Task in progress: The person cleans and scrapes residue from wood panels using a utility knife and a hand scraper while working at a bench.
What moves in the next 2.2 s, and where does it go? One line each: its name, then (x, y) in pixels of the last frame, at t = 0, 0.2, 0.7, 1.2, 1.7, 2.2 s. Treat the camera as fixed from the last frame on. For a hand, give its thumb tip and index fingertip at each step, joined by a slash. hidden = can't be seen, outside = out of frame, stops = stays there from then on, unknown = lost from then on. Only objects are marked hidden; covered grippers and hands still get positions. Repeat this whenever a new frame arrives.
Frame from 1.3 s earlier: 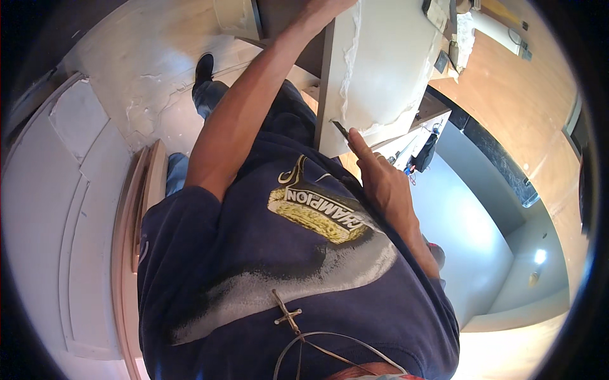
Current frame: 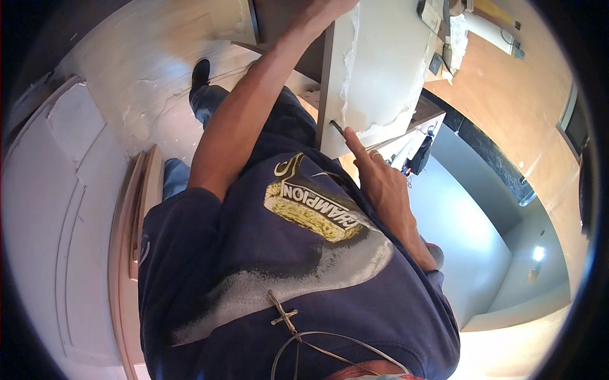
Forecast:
utility knife: (340, 130) (340, 131) (359, 136) (337, 135) (332, 134) (346, 129)
right hand: (359, 165)/(351, 130) (362, 167)/(352, 130) (377, 174)/(372, 136) (355, 171)/(350, 136) (352, 171)/(344, 134) (371, 166)/(359, 127)

